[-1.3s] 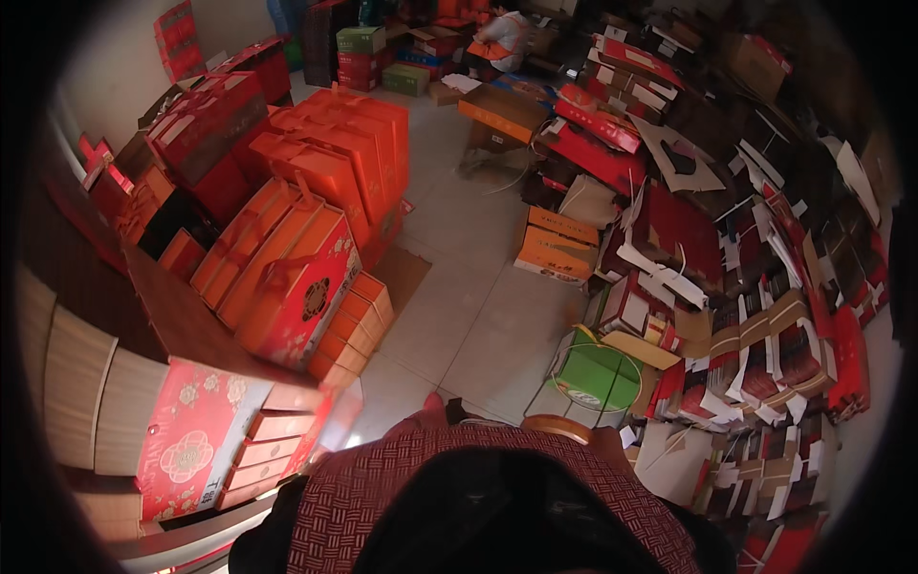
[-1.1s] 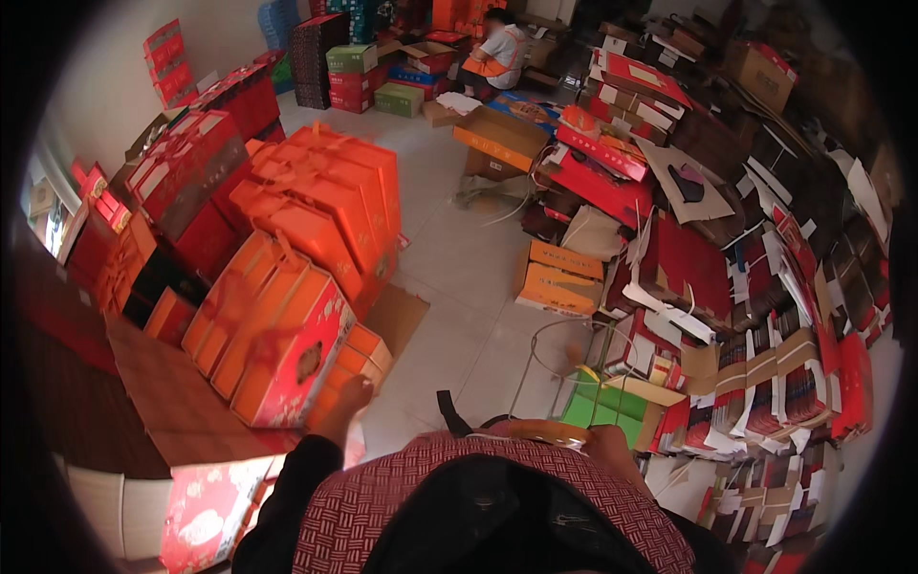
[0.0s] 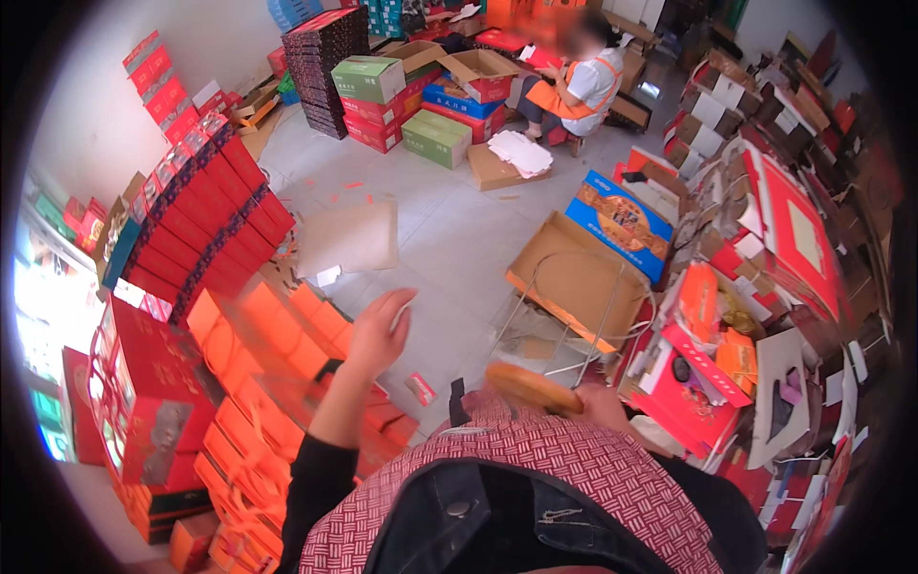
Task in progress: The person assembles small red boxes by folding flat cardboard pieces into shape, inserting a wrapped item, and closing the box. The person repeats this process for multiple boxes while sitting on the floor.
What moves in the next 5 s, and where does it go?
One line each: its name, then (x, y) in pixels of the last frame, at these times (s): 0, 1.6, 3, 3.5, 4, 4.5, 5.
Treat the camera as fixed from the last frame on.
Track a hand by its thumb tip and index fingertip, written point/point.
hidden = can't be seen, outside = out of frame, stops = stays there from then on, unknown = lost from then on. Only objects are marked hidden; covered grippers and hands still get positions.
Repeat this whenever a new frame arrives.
round wooden stool with wire legs: (534, 390) (604, 108) (655, 70) (656, 69) (652, 75) (643, 73) hidden
left hand: (405, 310)/(408, 292) (498, 138)/(495, 140) (616, 127)/(615, 130) (613, 110)/(612, 112) (626, 107)/(623, 110) (626, 113)/(623, 117) (611, 142)/(610, 146)
right hand: (562, 417)/(570, 404) (609, 104)/(615, 113) (667, 69)/(666, 70) (667, 67)/(667, 68) (663, 72)/(663, 72) (643, 65)/(640, 64) (612, 67)/(609, 66)

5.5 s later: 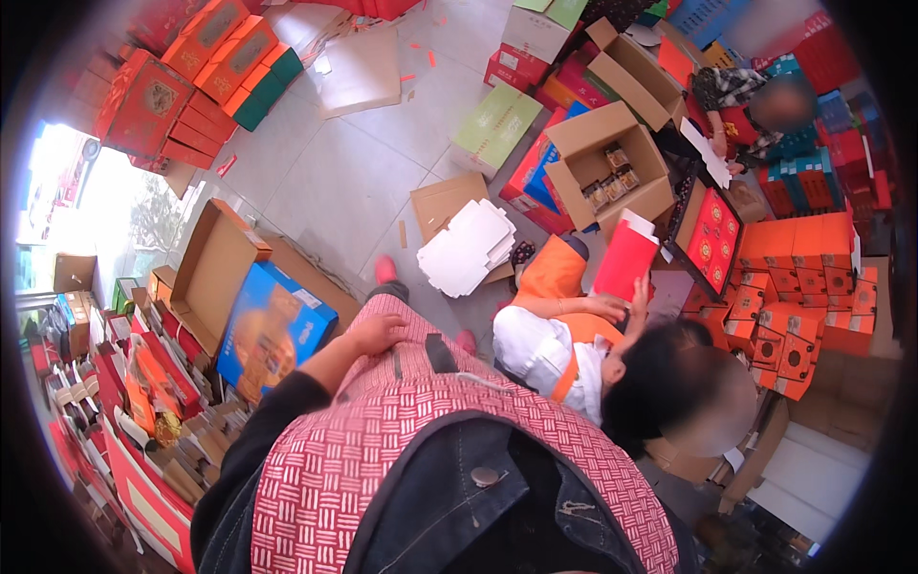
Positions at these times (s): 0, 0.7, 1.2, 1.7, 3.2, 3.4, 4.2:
round wooden stool with wire legs: hidden hidden hidden (315, 167) (437, 80) (437, 80) hidden
left hand: (404, 336)/(405, 323) (321, 214)/(324, 220) (379, 111)/(377, 118) (407, 45)/(400, 51) (442, 28)/(446, 37) (442, 30)/(440, 34) (487, 73)/(495, 81)
right hand: (581, 385)/(587, 379) (482, 324)/(488, 322) (384, 307)/(389, 308) (303, 183)/(304, 189) (405, 85)/(406, 88) (390, 66)/(383, 69) (492, 221)/(487, 247)

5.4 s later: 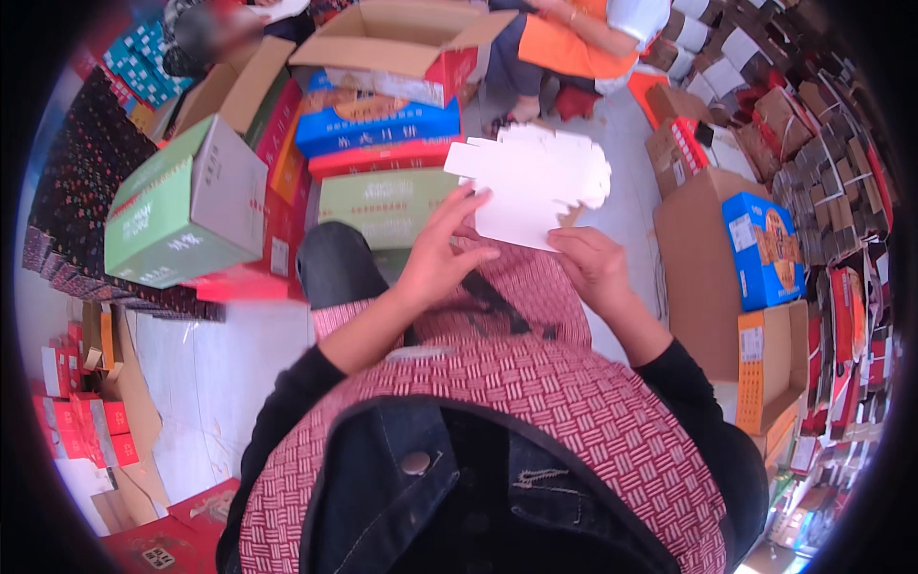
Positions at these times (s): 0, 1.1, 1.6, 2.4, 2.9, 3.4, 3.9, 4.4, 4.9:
small red folding box with white inside: (519, 194) (478, 211) (488, 211) (486, 231) (488, 237) (489, 237) (502, 249) (501, 261) (501, 258)
left hand: (490, 252)/(487, 199) (470, 285)/(473, 284) (433, 262)/(433, 237) (460, 273)/(457, 265) (451, 286)/(454, 279) (458, 277)/(471, 262) (456, 296)/(466, 287) (453, 302)/(467, 290) (476, 287)/(472, 275)
right hand: (561, 253)/(557, 241) (515, 282)/(513, 289) (523, 284)/(522, 280) (525, 276)/(518, 263) (536, 288)/(519, 256) (534, 278)/(520, 256) (558, 212)/(546, 211) (505, 216)/(502, 195) (514, 223)/(512, 215)

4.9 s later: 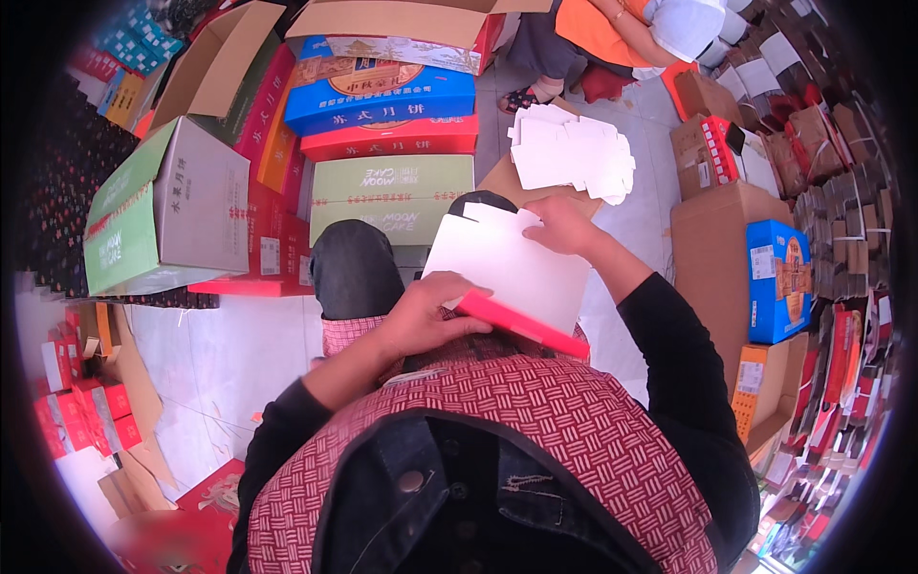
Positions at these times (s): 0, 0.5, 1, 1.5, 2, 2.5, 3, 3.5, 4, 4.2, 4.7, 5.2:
small red folding box with white inside: (509, 276) (489, 275) (486, 306) (484, 299) (474, 294) (467, 300) (381, 138) (404, 215) (417, 240) (425, 252) (433, 255) (448, 276)
left hand: (481, 317)/(477, 301) (468, 248)/(475, 210) (460, 300)/(457, 268) (458, 291)/(456, 261) (449, 261)/(458, 254) (451, 265)/(461, 261) (328, 116)/(273, 77) (301, 131)/(340, 120) (333, 166)/(324, 158) (355, 174)/(353, 164) (373, 187)/(371, 165) (393, 230)/(381, 191)
right hand: (527, 231)/(526, 220) (529, 180)/(499, 182) (490, 254)/(461, 235) (491, 245)/(459, 236) (503, 256)/(462, 232) (507, 285)/(461, 253) (450, 160)/(473, 47) (465, 128)/(445, 112) (491, 142)/(466, 128) (491, 104)/(479, 122) (409, 169)/(398, 167) (429, 220)/(391, 197)

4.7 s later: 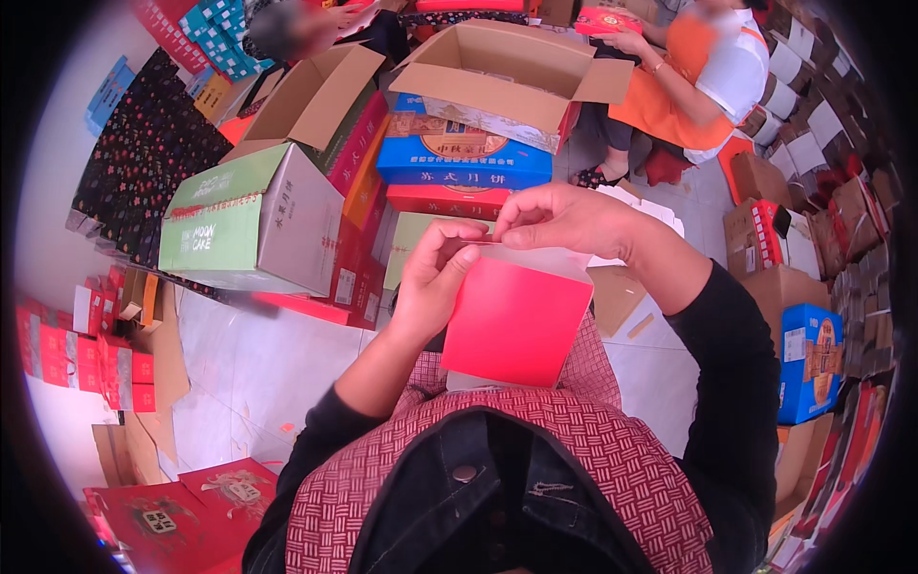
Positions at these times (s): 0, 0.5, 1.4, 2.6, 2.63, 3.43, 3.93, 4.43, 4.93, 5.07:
small red folding box with white inside: (515, 316) (523, 334) (522, 347) (519, 351) (518, 352) (516, 349) (508, 348) (505, 350) stops
left hand: (474, 252)/(475, 234) (485, 290)/(481, 257) (490, 316)/(484, 281) (490, 315)/(486, 290) (490, 315)/(486, 293) (483, 306)/(483, 303) (468, 305)/(468, 302) (481, 314)/(477, 302) (476, 317)/(474, 305) (482, 321)/(480, 307)
right hand: (509, 245)/(498, 240) (515, 287)/(486, 262) (501, 299)/(506, 284) (521, 302)/(517, 287) (521, 302)/(516, 288) (549, 303)/(542, 287) (558, 295)/(545, 276) (546, 309)/(540, 287) (550, 307)/(544, 301) (550, 296)/(545, 295)

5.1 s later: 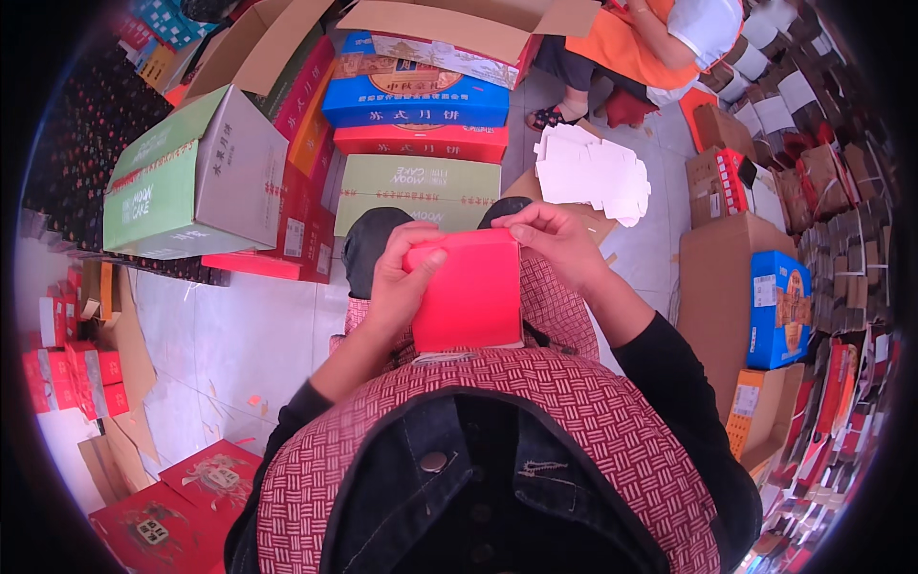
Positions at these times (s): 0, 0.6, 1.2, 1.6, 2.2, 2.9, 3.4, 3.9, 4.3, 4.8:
small red folding box with white inside: (466, 291) (471, 296) (463, 298) (454, 299) (467, 272) (366, 196) (400, 161) (402, 171) (369, 135) (364, 139)
wrapped mooncake: hidden hidden hidden hidden hidden hidden (506, 51) (474, 67) outside (392, 69)
open cardboard carton of mooncakes: (449, 26) (449, 26) (449, 26) (449, 26) (449, 26) (456, 3) (435, 21) stops
left hand: (443, 256)/(439, 241) (453, 256)/(447, 252) (449, 259)/(438, 243) (432, 249)/(439, 252) (429, 249)/(427, 188) (323, 190)/(321, 181) (361, 146)/(357, 138) (372, 151)/(366, 141) (325, 137)/(329, 129) (313, 155)/(307, 143)
right hand: (516, 226)/(511, 225) (505, 240)/(519, 234) (505, 248)/(499, 240) (485, 263)/(481, 242) (478, 272)/(469, 229) (480, 53)/(487, 36) (479, 43)/(482, 35) (482, 72)/(477, 60) outside (413, 54)/(392, 5)

